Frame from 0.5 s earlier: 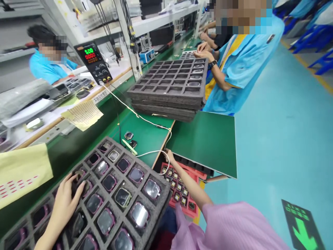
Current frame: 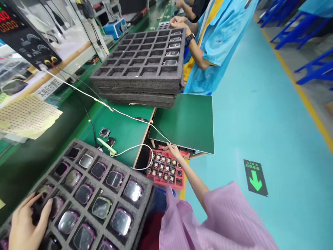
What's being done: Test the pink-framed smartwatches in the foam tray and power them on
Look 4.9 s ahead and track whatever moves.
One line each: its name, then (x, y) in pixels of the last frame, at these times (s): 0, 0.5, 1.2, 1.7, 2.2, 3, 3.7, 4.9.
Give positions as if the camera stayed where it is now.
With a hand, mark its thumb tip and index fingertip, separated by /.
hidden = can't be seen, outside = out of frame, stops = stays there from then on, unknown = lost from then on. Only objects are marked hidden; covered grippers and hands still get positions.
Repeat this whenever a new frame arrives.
gray foam tray of smartwatches: hidden hidden (69, 224) (67, 230) (69, 230) stops
black charging dock with white cable: (166, 146) (162, 148) (139, 155) (88, 118) (49, 170) outside outside outside
right hand: (164, 146)/(164, 144) (163, 151)/(161, 149) (143, 149)/(137, 152) (92, 81)/(82, 103) (25, 224)/(52, 231) outside outside outside

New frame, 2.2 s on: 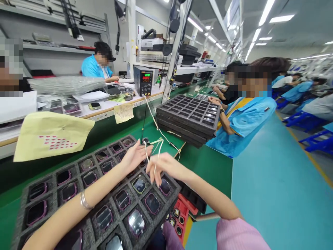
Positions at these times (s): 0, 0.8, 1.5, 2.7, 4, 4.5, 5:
black charging dock with white cable: (146, 143) (47, 192) (28, 196) (36, 205) (39, 207) (34, 215) (34, 200)
pink-framed smartwatch: (37, 190) (37, 190) (43, 169) (41, 201) (43, 202) (39, 210) (40, 181)
left hand: (142, 139)/(147, 147) (47, 184)/(61, 185) (15, 189)/(42, 191) (43, 201)/(50, 201) (48, 201)/(50, 204) (40, 212)/(51, 210) (44, 199)/(49, 194)
right hand: (152, 157)/(148, 170) (56, 171)/(52, 174) (38, 179)/(35, 172) (46, 208)/(23, 201) (44, 212)/(28, 202) (42, 208)/(25, 208) (31, 193)/(26, 182)

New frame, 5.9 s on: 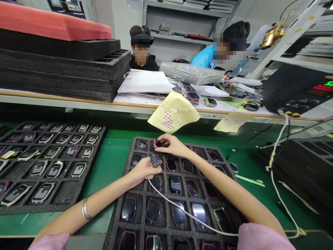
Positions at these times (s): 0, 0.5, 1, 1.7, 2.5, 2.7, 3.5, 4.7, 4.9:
black charging dock with white cable: (155, 160) (155, 167) (155, 170) (156, 174) (155, 166) (156, 164) (161, 167) (156, 170) (156, 169)
pink-framed smartwatch: (160, 144) (160, 165) (158, 174) (158, 171) (161, 160) (155, 145) stops
pink-framed smartwatch: (170, 149) (170, 149) (170, 149) (170, 149) hidden hidden (166, 165) (171, 179) (169, 179)
right hand: (156, 150)/(156, 142) (157, 171)/(154, 159) (156, 180)/(155, 169) (158, 185)/(157, 166) (160, 163)/(158, 154) (156, 150)/(154, 141) (169, 169)/(167, 159) (177, 189)/(166, 173) (175, 189)/(166, 176)

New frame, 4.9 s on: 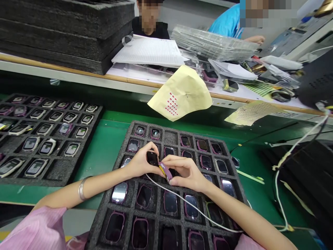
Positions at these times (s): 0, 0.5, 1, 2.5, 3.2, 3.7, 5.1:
black charging dock with white cable: (152, 158) (158, 155) (152, 152) (151, 158) (151, 165) (151, 151) (158, 163)
pink-framed smartwatch: (165, 171) (181, 143) (167, 154) (167, 165) (164, 169) (172, 151) (162, 162)
left hand: (166, 176)/(156, 155) (169, 167)/(162, 159) (167, 158)/(163, 154) (167, 164)/(164, 154) (165, 168)/(160, 168) (164, 157)/(160, 152) (169, 173)/(169, 161)
right hand: (171, 184)/(162, 168) (186, 138)/(175, 142) (170, 159)/(166, 150) (167, 166)/(162, 152) (168, 170)/(162, 157) (171, 153)/(168, 144) (165, 167)/(158, 157)

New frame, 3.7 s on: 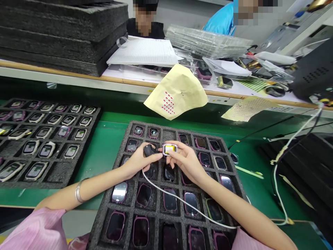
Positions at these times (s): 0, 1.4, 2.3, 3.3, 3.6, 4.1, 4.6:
black charging dock with white cable: (149, 150) (156, 161) (157, 165) (157, 167) (158, 164) (161, 161) (173, 157)
pink-framed smartwatch: (170, 149) (160, 160) (158, 163) (158, 165) (162, 162) (170, 137) (170, 137)
left hand: (162, 155)/(158, 151) (166, 171)/(167, 159) (167, 168)/(162, 169) (165, 169)/(163, 169) (168, 172)/(165, 163) (170, 172)/(165, 166) (182, 170)/(176, 165)
right hand: (169, 151)/(165, 142) (163, 165)/(156, 156) (162, 174)/(157, 154) (160, 174)/(157, 156) (163, 165)/(160, 152) (180, 140)/(176, 133) (185, 145)/(183, 136)

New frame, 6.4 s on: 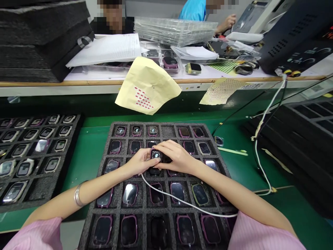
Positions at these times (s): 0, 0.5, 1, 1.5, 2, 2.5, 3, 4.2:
black charging dock with white cable: (154, 158) (155, 157) (158, 154) (174, 151) (168, 153) (170, 153) (171, 159) (173, 153)
pink-framed smartwatch: (156, 155) (156, 155) (174, 128) (172, 132) stops
pink-framed smartwatch: (184, 131) (184, 131) (186, 132) (189, 133) (172, 150) (172, 150) (173, 157) (195, 130)
left hand: (165, 159)/(159, 158) (165, 159)/(159, 159) (167, 164)/(165, 159) (183, 161)/(177, 159) (182, 163)/(175, 156) (182, 156)/(173, 157) (183, 165)/(176, 164) (182, 167)/(178, 161)
right hand: (155, 165)/(153, 149) (156, 164)/(153, 149) (167, 138)/(166, 127) (188, 139)/(186, 130) (174, 156)/(172, 145) (174, 157)/(169, 146) (173, 165)/(168, 148) (188, 140)/(188, 128)

